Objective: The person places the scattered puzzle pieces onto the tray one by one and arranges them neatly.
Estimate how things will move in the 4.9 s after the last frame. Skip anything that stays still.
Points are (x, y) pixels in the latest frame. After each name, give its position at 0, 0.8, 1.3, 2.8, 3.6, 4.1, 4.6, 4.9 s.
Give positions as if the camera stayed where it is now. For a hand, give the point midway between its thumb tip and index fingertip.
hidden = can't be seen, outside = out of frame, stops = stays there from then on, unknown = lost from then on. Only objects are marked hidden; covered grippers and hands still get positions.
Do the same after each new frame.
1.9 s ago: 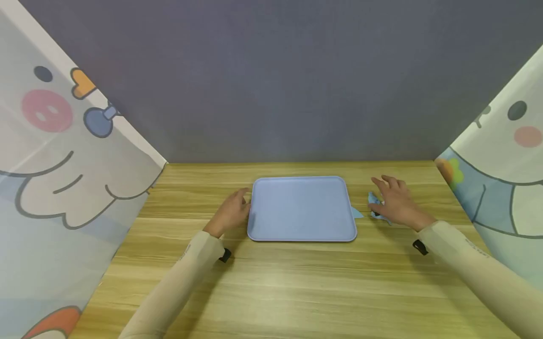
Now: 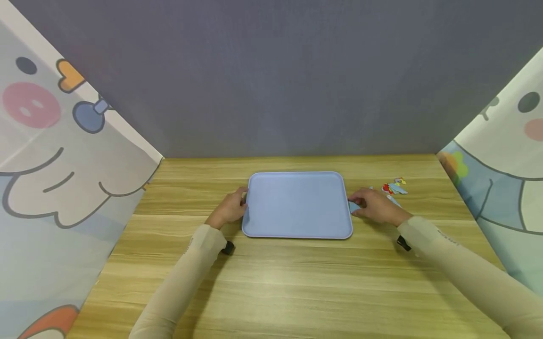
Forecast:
light blue triangular puzzle piece: (354, 207) (354, 191) (319, 189) (265, 191) stops
right hand: (355, 210) (353, 192) (314, 192) (262, 191) (267, 187) (288, 179) (316, 177) (327, 176)

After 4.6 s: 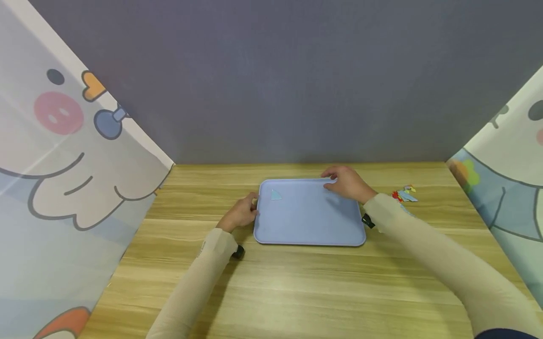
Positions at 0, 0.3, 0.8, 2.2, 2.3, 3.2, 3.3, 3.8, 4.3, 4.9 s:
light blue pointed puzzle piece with blue mark: (382, 202) (382, 202) (382, 202) (381, 201) (381, 201) (379, 200) (378, 198) (358, 185) (332, 181) (302, 190)
small blue puzzle piece with black back: (387, 213) (387, 213) (387, 213) (380, 213) (377, 211) stops
right hand: (324, 183) (335, 182) (367, 186) (382, 204) (383, 204) (380, 204) (379, 202) (358, 185) (329, 183) (298, 193)

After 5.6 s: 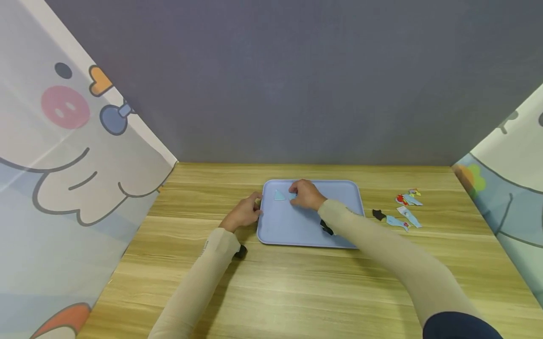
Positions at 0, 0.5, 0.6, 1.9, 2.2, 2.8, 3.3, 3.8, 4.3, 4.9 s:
small blue puzzle piece with black back: (378, 215) (378, 215) (378, 215) (378, 215) (378, 215) (379, 212) (369, 196) (340, 188) (315, 191) (307, 190)
right hand: (290, 200) (291, 198) (293, 197) (367, 198) (378, 212) (379, 218) (369, 199) (338, 191) (313, 195) (305, 193)

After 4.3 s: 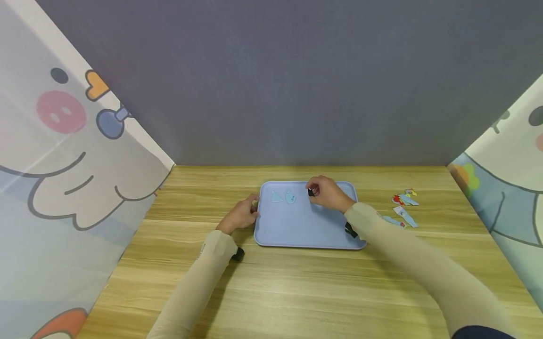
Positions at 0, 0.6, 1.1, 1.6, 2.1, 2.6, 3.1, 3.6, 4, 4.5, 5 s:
right hand: (309, 196) (302, 195) (308, 194) (311, 199) (323, 197) (348, 200) (377, 203) (399, 213) (393, 224) (388, 221) (386, 227)

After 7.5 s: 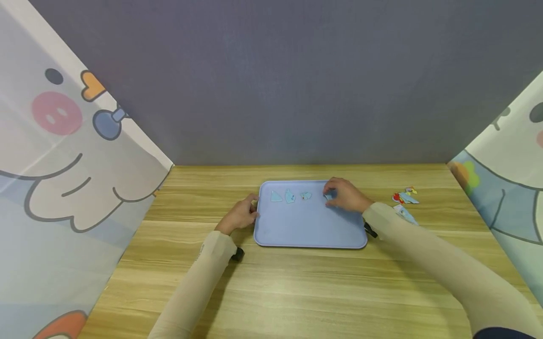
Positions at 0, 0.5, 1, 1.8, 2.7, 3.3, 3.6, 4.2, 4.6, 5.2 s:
long blue puzzle piece with white end: (406, 215) (406, 215) (406, 215) (406, 215) (407, 215) (397, 216) (396, 216) (397, 236) stops
right hand: (327, 202) (319, 202) (328, 201) (377, 202) (406, 221) (401, 221) (401, 222) (396, 232) (397, 239) (396, 242)

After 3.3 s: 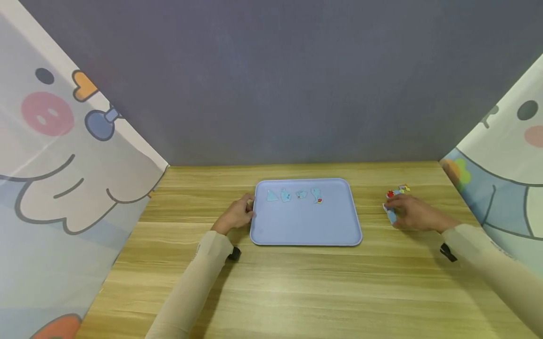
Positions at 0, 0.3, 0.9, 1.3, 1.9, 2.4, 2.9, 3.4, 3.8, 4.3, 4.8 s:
long blue puzzle piece with white end: (390, 214) (390, 214) (390, 233) (391, 233) (391, 233) (375, 213) (350, 202) (332, 198) stops
right hand: (395, 218) (394, 219) (390, 229) (391, 236) (390, 239) (378, 219) (352, 208) (332, 204) (331, 203) (344, 194) (386, 188)

